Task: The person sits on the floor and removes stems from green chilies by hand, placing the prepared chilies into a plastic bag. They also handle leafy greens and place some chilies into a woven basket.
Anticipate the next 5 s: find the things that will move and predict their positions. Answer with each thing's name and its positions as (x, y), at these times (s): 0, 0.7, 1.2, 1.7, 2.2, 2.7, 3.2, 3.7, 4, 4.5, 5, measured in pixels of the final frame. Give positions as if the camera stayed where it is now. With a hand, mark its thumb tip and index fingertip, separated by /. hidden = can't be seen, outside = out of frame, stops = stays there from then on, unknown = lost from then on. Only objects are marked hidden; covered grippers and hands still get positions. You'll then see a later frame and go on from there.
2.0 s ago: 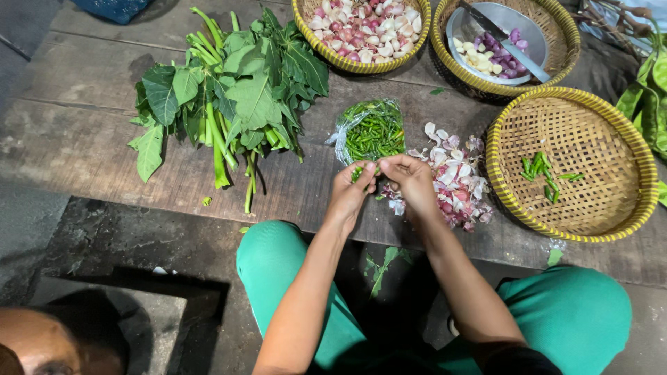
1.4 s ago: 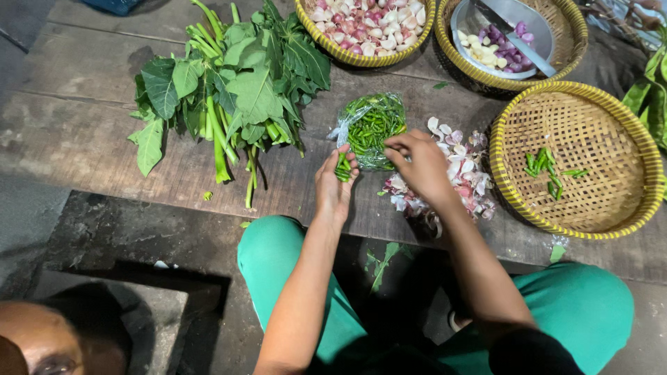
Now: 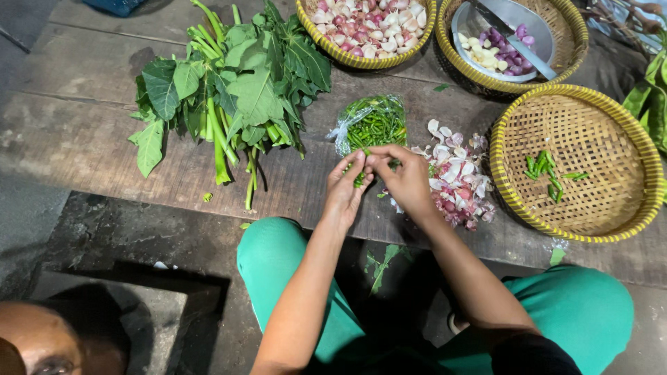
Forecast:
handful of green chilies: (359, 177) (367, 185) (340, 173) (339, 173) (344, 171) (343, 166) (343, 168) (356, 179) (366, 182) (413, 165) (505, 157)
left hand: (359, 157)/(363, 152) (370, 162)/(376, 167) (329, 152)/(338, 156) (327, 152)/(343, 147) (346, 150)/(350, 144) (353, 151)/(355, 149) (355, 152)/(353, 150) (360, 155)/(363, 152) (365, 157)/(371, 156) (416, 145)/(423, 144) (526, 130)/(539, 124)
right hand: (371, 161)/(370, 148) (383, 169)/(380, 173) (399, 156)/(397, 147) (353, 150)/(355, 140) (361, 131)/(361, 120) (367, 153)/(365, 149) (365, 156)/(362, 153) (374, 160)/(375, 159) (384, 165)/(382, 166) (478, 175)/(471, 161) (556, 189)/(550, 177)

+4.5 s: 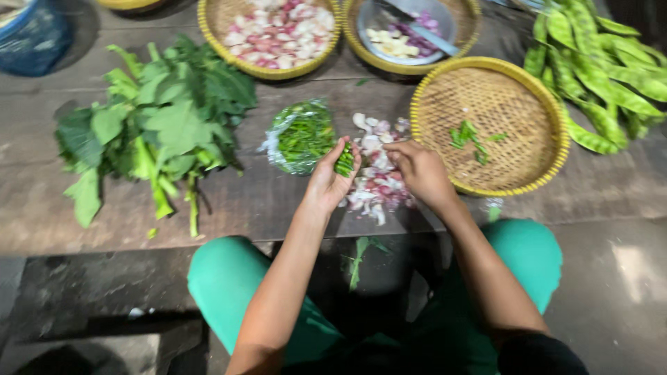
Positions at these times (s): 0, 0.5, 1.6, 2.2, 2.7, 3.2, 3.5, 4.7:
handful of green chilies: (344, 160) (424, 134) (451, 139) stops
left hand: (340, 141)/(346, 139) (435, 106)/(446, 98) (279, 156)/(281, 148) (298, 176)/(301, 171) (283, 154)/(279, 142) (302, 147)/(298, 140) stops
right hand: (398, 157)/(389, 146) (471, 154)/(465, 144) (363, 155)/(357, 144) (303, 159)/(306, 150) (298, 139)/(296, 130) (302, 123)/(300, 116) (304, 128)/(293, 120) (305, 150)/(304, 145)

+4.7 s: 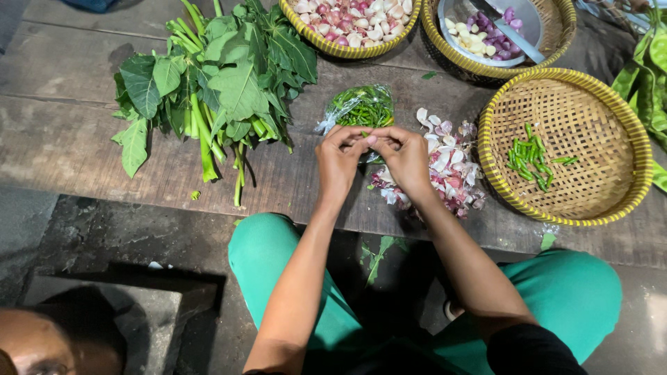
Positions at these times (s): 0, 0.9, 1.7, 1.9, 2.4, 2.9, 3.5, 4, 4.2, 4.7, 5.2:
handful of green chilies: (366, 134) (322, 142) (328, 151) (330, 146) (339, 141) (340, 142) (328, 146) (333, 148) (334, 149) (340, 151) (313, 144)
left hand: (372, 142)/(369, 131) (321, 132)/(324, 123) (331, 134)/(330, 122) (348, 134)/(345, 123) (352, 128)/(353, 124) (353, 126)/(357, 123) (325, 135)/(335, 126) (349, 158)/(356, 159) (340, 148)/(347, 139) (348, 129)/(355, 135) (310, 126)/(313, 119)
right hand: (372, 140)/(372, 134) (421, 161)/(418, 155) (358, 133)/(362, 127) (360, 130)/(363, 121) (363, 130)/(367, 127) (359, 129)/(362, 124) (407, 150)/(403, 144) (359, 134)/(363, 130) (358, 120)/(360, 117) (356, 128)/(354, 126) (414, 156)/(412, 149)

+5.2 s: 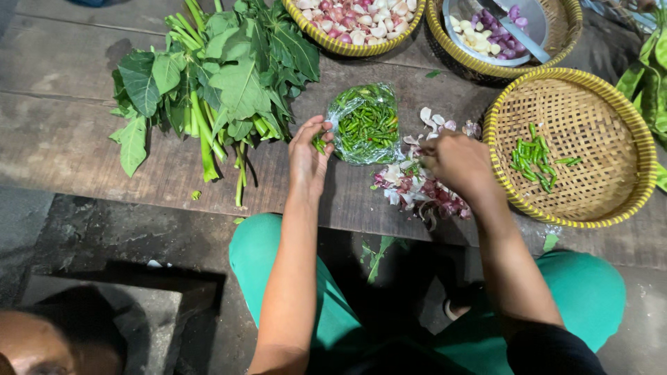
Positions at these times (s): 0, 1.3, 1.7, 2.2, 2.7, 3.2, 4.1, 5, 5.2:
handful of green chilies: (319, 143) (336, 147) (343, 138) (322, 143) (317, 142) (321, 144) (341, 144) (356, 152) (350, 146)
red chili: hidden hidden hidden hidden hidden hidden (354, 120) (368, 137) (358, 136)
left hand: (317, 125)/(320, 117) (342, 126)/(344, 116) (360, 128)/(359, 120) (322, 122)/(323, 115) (300, 124)/(311, 127) (310, 122)/(325, 115) (351, 128)/(352, 121) (365, 132)/(369, 128) (373, 133)/(373, 126)
right hand: (422, 157)/(420, 149) (365, 111)/(363, 110) (366, 120)/(361, 122) (412, 149)/(413, 149) (375, 136)/(373, 129) (351, 135)/(354, 122) (364, 108)/(359, 107) (375, 128)/(377, 120) (375, 133)/(380, 125)

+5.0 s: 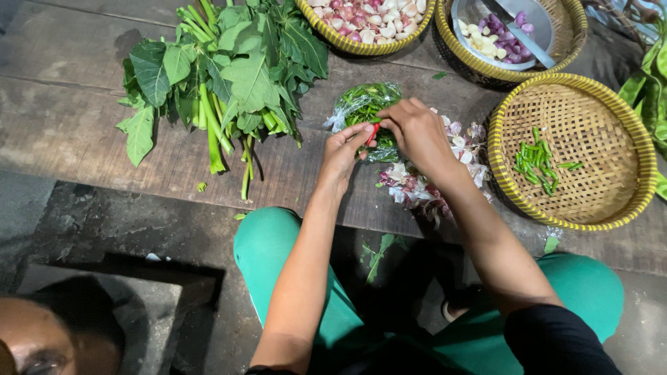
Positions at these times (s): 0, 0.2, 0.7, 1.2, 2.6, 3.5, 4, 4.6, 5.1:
handful of green chilies: (360, 148) (355, 142) (372, 159) (369, 154) (533, 168) stops
red chili: (373, 132) (363, 131) (386, 144) (380, 138) (527, 157) stops
handful of green chilies: hidden hidden hidden hidden hidden hidden hidden (368, 122) (325, 108)
left hand: (370, 128)/(374, 124) (378, 129)/(378, 122) (384, 136)/(388, 139) (380, 134)/(385, 133) (380, 144)/(382, 127) (375, 171)/(371, 159) (354, 125)/(354, 112) (365, 123)/(370, 117) (323, 114)/(321, 104)
right hand: (381, 124)/(383, 116) (381, 128)/(386, 120) (396, 143)/(395, 146) (435, 156)/(430, 149) (479, 153)/(476, 141) (369, 141)/(373, 134) (377, 120)/(373, 111) (400, 119)/(398, 120) (401, 153)/(402, 142)

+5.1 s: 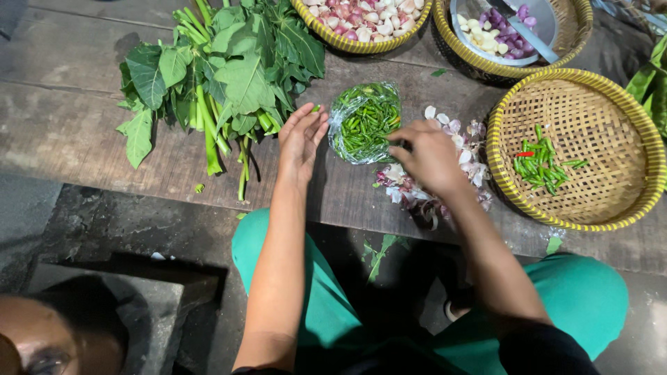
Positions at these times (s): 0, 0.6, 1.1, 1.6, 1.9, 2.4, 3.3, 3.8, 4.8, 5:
handful of green chilies: (316, 109) (317, 128) (340, 129) (347, 134) (341, 134) (332, 142) (314, 135) (327, 137) (316, 133) (317, 136)
left hand: (314, 115)/(312, 105) (310, 122)/(314, 106) (347, 120)/(350, 112) (359, 131)/(366, 122) (361, 127)/(362, 122) (338, 114)/(345, 122) (312, 118)/(318, 107) (336, 120)/(338, 109) (311, 116)/(317, 109) (312, 119)/(320, 110)
right hand: (390, 153)/(392, 142) (354, 130)/(357, 124) (363, 121)/(360, 110) (369, 125)/(366, 118) (370, 126)/(375, 123) (381, 137)/(376, 140) (357, 133)/(356, 128) (377, 113)/(372, 101) (408, 147)/(407, 145) (376, 140)/(368, 129)

